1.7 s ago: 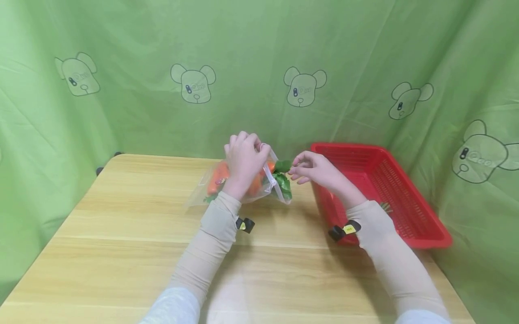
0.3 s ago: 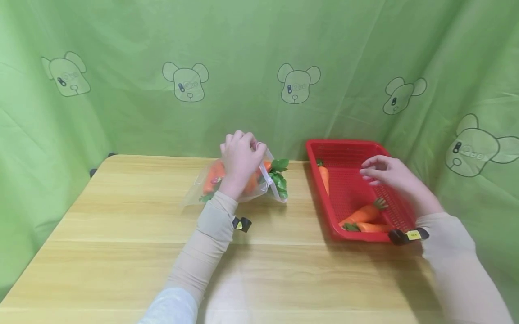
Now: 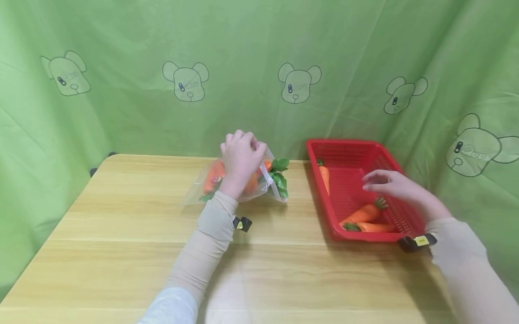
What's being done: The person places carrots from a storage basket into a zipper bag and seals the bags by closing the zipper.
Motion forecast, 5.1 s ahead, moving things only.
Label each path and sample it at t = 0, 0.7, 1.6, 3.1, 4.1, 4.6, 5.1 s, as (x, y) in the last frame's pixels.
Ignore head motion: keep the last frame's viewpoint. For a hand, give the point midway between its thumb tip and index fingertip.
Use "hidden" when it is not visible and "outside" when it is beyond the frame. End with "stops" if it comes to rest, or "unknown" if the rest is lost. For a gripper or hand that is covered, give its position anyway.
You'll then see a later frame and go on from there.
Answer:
orange carrot with thin green stems: (363, 214) (363, 214) (360, 217) (367, 188) (324, 170) (296, 170) (279, 168)
right hand: (375, 184) (376, 209) (380, 216) (387, 189) (349, 175) (320, 172) (309, 169)

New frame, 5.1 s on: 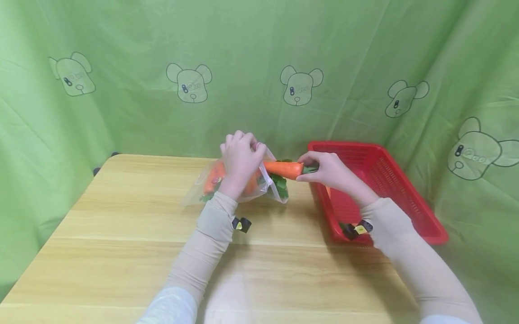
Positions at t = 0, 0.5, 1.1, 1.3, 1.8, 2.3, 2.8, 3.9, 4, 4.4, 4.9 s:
orange carrot with thin green stems: (281, 168) (271, 171) (270, 174) (269, 172) hidden hidden hidden hidden hidden hidden hidden
right hand: (310, 171) (300, 168) (303, 172) (300, 170) (291, 167) (298, 165) (323, 157) (361, 190) (361, 197) (361, 221) (364, 228)

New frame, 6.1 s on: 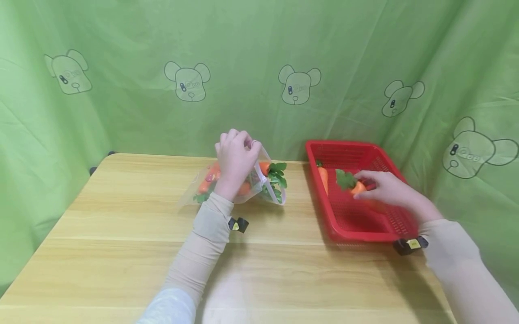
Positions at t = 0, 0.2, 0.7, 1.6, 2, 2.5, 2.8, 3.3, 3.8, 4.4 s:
orange carrot with green leaves: (362, 192) (363, 187) (362, 173) (340, 155) (317, 156) (293, 153) (280, 159) (268, 170) (267, 171) hidden
right hand: (364, 189) (366, 182) (370, 163) (365, 146) (349, 141) (326, 139) (308, 147) (293, 164) (299, 156) (285, 170)

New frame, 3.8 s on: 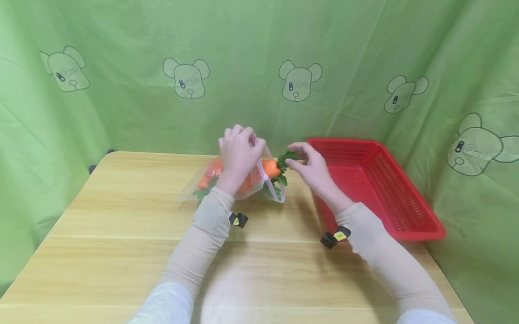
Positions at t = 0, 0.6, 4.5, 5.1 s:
orange carrot with green leaves: (325, 175) (325, 175) (339, 160) (349, 154)
right hand: (300, 154) (285, 168) (358, 142) (369, 138)

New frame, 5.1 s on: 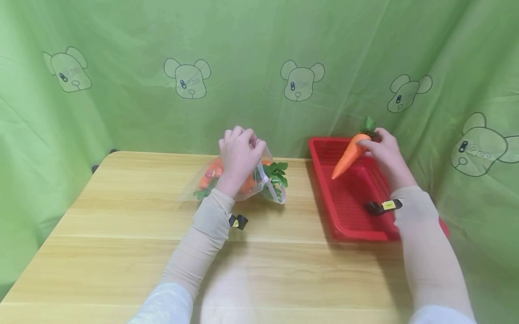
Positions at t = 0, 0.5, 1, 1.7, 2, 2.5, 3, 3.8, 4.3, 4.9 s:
orange carrot with green leaves: (351, 154) (346, 150) (325, 149) (288, 154) (277, 160) (268, 170) (267, 171) hidden hidden hidden
left hand: (270, 146) (271, 146) (271, 146) (271, 146) (271, 145) (271, 146) (272, 146) (267, 144) (260, 138) (246, 133)
right hand: (371, 138) (374, 137) (356, 139) (315, 145) (302, 151) (297, 156) (295, 162) (301, 154) (292, 161) (284, 158)

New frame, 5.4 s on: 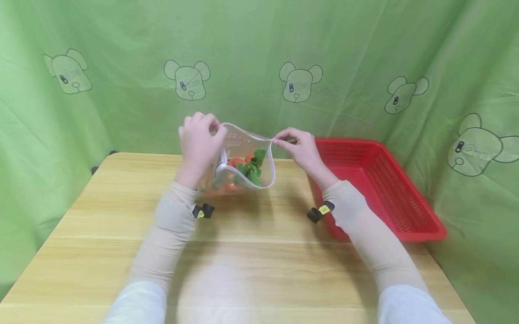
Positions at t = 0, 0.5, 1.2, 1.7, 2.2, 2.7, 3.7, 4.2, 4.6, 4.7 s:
clear zipper bag: (233, 169) (231, 168) (231, 168) (231, 168) (232, 172) (226, 175) (229, 183) stops
left hand: (234, 129) (229, 137) (220, 169) (210, 173) (197, 175) (186, 176) (204, 193) stops
right hand: (287, 141) (285, 136) (285, 135) (291, 142) (293, 160) (290, 168) (282, 176) (284, 178) (289, 181) (292, 183)

